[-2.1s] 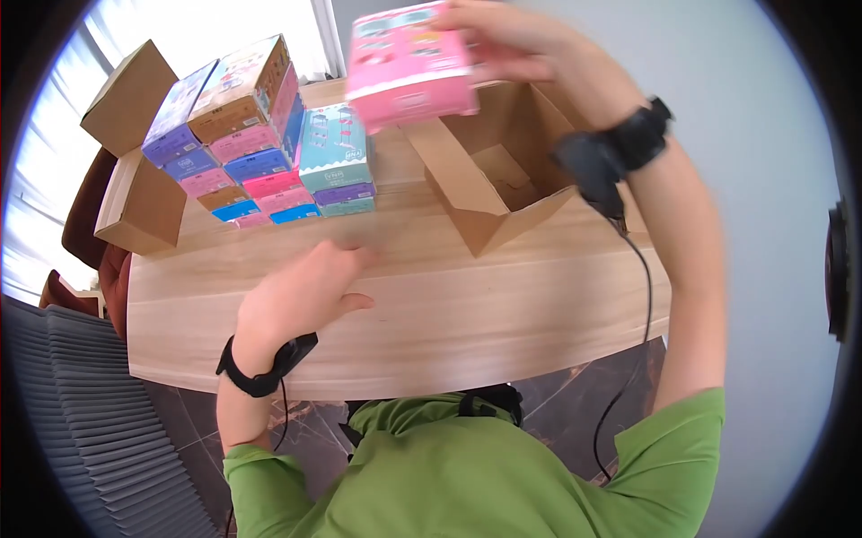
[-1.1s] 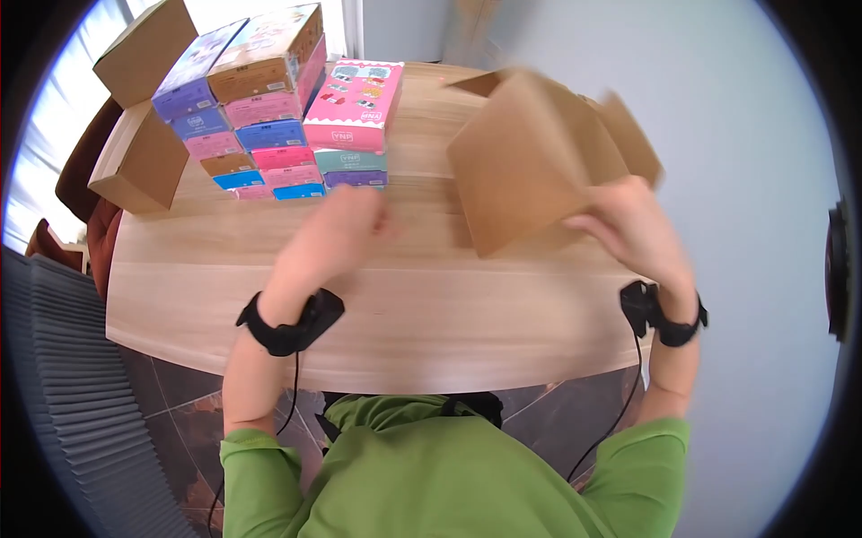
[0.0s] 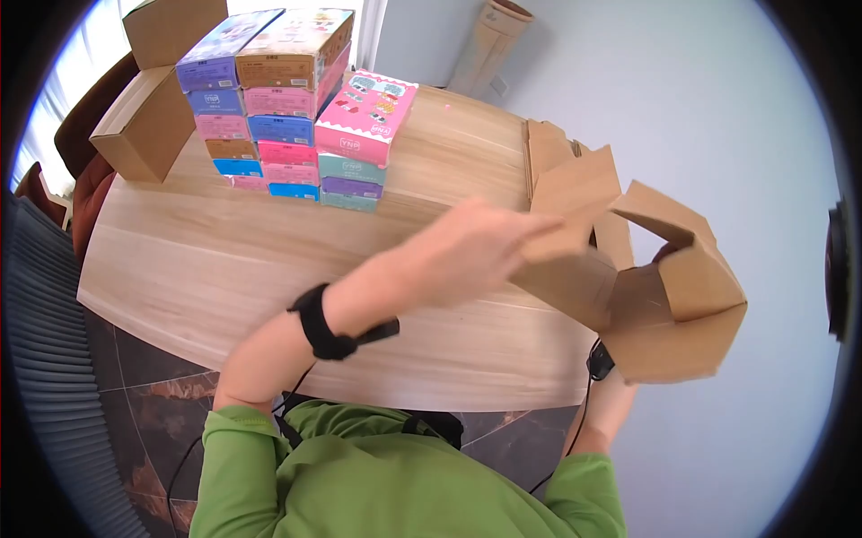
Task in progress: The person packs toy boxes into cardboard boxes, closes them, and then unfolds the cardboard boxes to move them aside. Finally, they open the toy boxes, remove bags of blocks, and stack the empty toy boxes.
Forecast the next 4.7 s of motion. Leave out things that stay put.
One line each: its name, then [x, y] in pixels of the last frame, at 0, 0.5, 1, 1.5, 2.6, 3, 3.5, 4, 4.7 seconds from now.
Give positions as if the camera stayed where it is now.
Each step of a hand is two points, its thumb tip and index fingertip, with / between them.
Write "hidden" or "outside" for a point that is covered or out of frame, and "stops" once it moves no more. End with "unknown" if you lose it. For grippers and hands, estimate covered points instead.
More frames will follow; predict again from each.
brown cardboard box: [633, 276] [580, 223] [618, 234] [583, 381] [583, 210] stops
stack of colorful toy boxes: [280, 114] [280, 114] [280, 114] [280, 114] [280, 114] [280, 114] [280, 114] [280, 114] [287, 98]
left hand: [533, 254]/[559, 212] [535, 133]/[524, 145] [662, 158]/[616, 77] [596, 332]/[645, 241] [549, 179]/[536, 154] [544, 188]/[527, 153] [203, 264]/[203, 261] [169, 96]/[174, 83] [196, 48]/[230, 45]
right hand: [702, 272]/[689, 240] [661, 218]/[634, 205] [602, 220]/[574, 228] [606, 243]/[579, 244] [636, 263]/[635, 260] [627, 266]/[631, 257] [638, 264]/[641, 249] [587, 250]/[577, 243] [417, 102]/[399, 111]

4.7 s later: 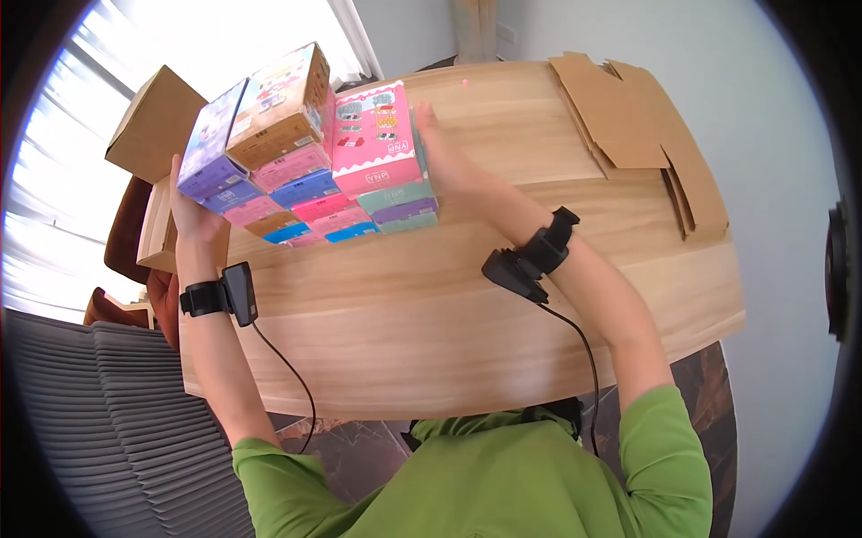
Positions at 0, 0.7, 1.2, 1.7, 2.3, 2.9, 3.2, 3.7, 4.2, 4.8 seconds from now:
pink toy box with small pictures: [376, 137] [388, 124] stops
brown cardboard box: [164, 231] [164, 231] [164, 231] [170, 236] [160, 260] [442, 533] [625, 281] [617, 253] [590, 235] [574, 227]
pink toy box with duck picture: hidden hidden hidden hidden hidden hidden hidden [606, 277] [562, 222] [465, 98]
left hand: [180, 161]/[210, 140] [240, 187]/[270, 178] [164, 144]/[203, 132] [157, 227]/[142, 214] [142, 259]/[132, 266] outside [568, 356]/[568, 369] [528, 284]/[550, 234] [511, 228]/[504, 186] [476, 268]/[472, 251]
right hand: [419, 104]/[411, 115] [432, 122]/[400, 130] [278, 36]/[330, 42] [502, 114]/[482, 75] [621, 223]/[610, 192] [699, 375]/[704, 352] [695, 310]/[688, 296] [679, 271]/[663, 248] [597, 265]/[586, 195] [513, 92]/outside

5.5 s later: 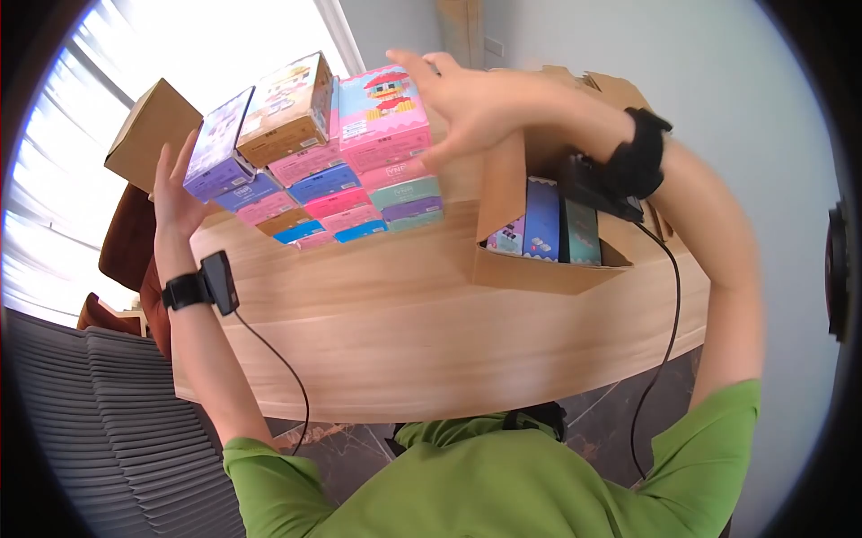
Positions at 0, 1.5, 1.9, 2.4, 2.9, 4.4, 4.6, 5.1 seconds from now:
brown cardboard box: [545, 215] [545, 215] [545, 215] [560, 182] [560, 178] [576, 187] [578, 191] [607, 218]
pink toy box with duck picture: [382, 114] [372, 147] stops
teal toy box: [580, 233] [580, 233] [580, 233] [578, 199] [570, 104] [359, 93] stops
blue toy box: [541, 219] [541, 219] [541, 219] [541, 219] [541, 219] [586, 213] [581, 132] [458, 140]
left hand: [171, 146]/[204, 135] [186, 158]/[219, 152] [308, 154]/[285, 103] [500, 165]/[487, 149] [499, 174]/[493, 165] [533, 215]/[510, 153] [538, 219]/[532, 188] [585, 258]/[578, 232]
right hand: [433, 152]/[403, 64] [532, 116]/[534, 122] [569, 159]/[550, 128] [566, 180]/[581, 177] [566, 73]/[552, 62] [562, 207]/[550, 185] [585, 103]/[566, 89] [456, 117]/[458, 125]

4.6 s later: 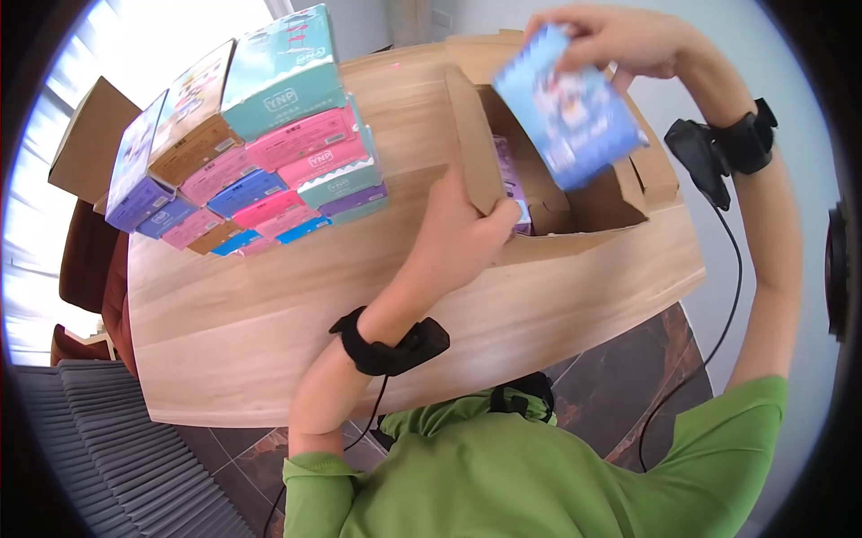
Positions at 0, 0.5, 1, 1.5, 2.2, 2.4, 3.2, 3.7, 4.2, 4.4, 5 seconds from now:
brown cardboard box: [550, 168] [584, 198] [591, 194] [579, 192] [591, 199] [591, 199] [591, 199] [591, 199] [574, 200] [572, 196] [698, 153]
blue toy box: [568, 108] [405, 116] [421, 155] [421, 155] [418, 151] [414, 195] stops
purple toy box with Kuromi picture: [510, 182] [510, 182] [510, 182] [555, 226] [560, 63] [420, 75] [409, 140] [420, 151] [410, 162] [413, 162] [402, 137]
left hand: [506, 205]/[496, 167] [563, 248]/[553, 217] [560, 248]/[549, 204] [556, 245]/[540, 195] [471, 245]/[472, 179] [464, 263]/[465, 208] [450, 230]/[448, 198] [454, 173]/[450, 116] [441, 132]/[413, 116] [448, 129]/[424, 94] [494, 194]/[513, 99]
right hand: [561, 69]/[535, 52] [401, 89]/[403, 97] [456, 11]/[450, 19] [527, 216]/[516, 194] outside [422, 33]/[419, 42] [417, 128]/[418, 122] [480, 20]/[485, 37] [617, 294]/[597, 279] [624, 284]/[599, 281] [746, 231]/[742, 210]

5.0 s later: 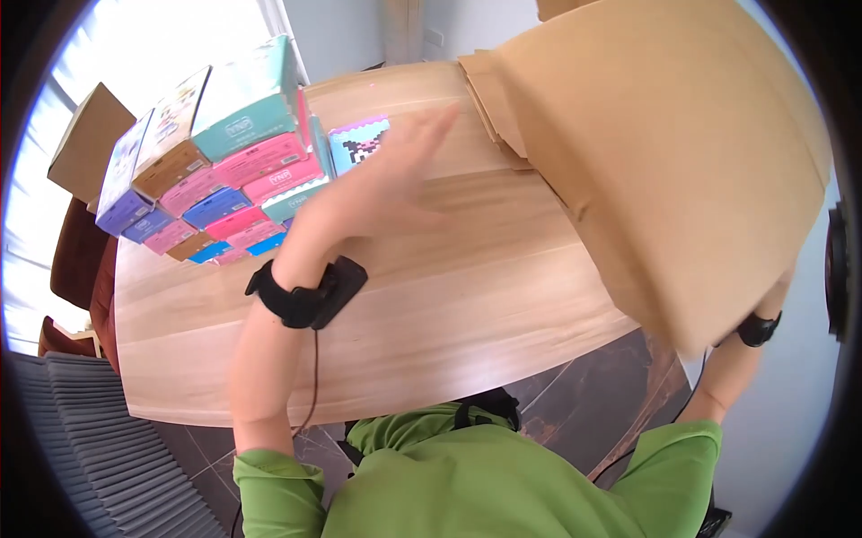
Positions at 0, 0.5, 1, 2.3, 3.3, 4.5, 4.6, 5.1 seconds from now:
brown cardboard box: [667, 168] [587, 125] [704, 250] [549, 123] [556, 120] stops
purple toy box with Kuromi picture: [358, 145] [358, 145] [358, 145] [358, 145] [366, 164] stops
left hand: [443, 214]/[463, 120] [510, 72]/[454, 0] [675, 400]/[745, 260] [510, 120]/[472, 94] [149, 244]/[167, 242] [94, 177]/[124, 161] [88, 188]/[111, 171] [70, 166]/[65, 138]
right hand: [717, 248]/[713, 226] [691, 217]/[686, 179] [743, 220]/[728, 183] [614, 141]/[617, 136] [386, 209]/[375, 100] [326, 73]/[328, 56] [320, 78]/[335, 48] [471, 175]/[468, 146]

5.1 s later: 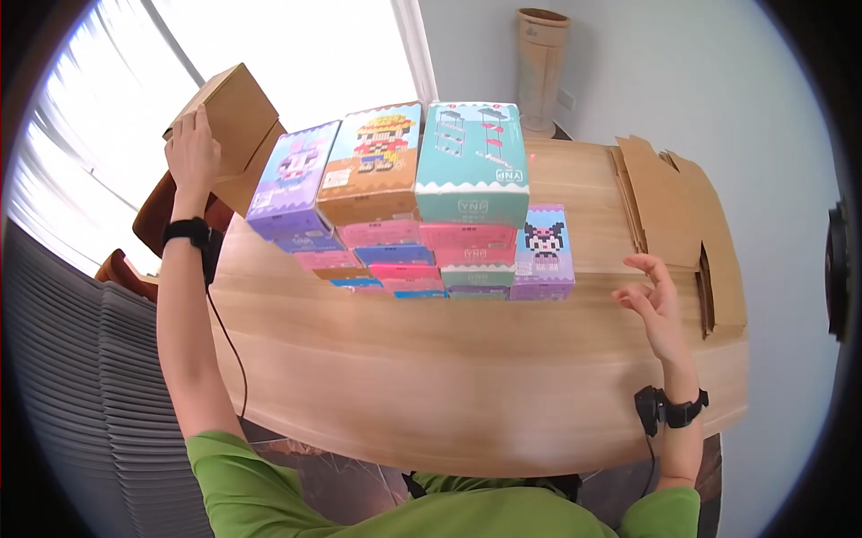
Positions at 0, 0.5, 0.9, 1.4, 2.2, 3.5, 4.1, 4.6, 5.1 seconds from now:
brown cardboard box: [226, 118] [222, 119] [170, 108] [351, 145] [631, 346] [615, 360] [638, 337] [634, 338] [653, 347]
pink toy box with duck picture: hidden hidden hidden hidden hidden [673, 309] [554, 214] [562, 268] [561, 258]
left hand: [202, 137]/[200, 105] [211, 114]/[210, 91] [151, 112]/[132, 114] unknown
right hand: [630, 290]/[631, 260] [664, 304]/[663, 285] [687, 315]/[684, 296] [724, 399]/[724, 380] [690, 400]/[693, 388] [692, 352]/[720, 270] [596, 199]/[530, 193] [656, 198]/[629, 157] [652, 357]/[653, 317]

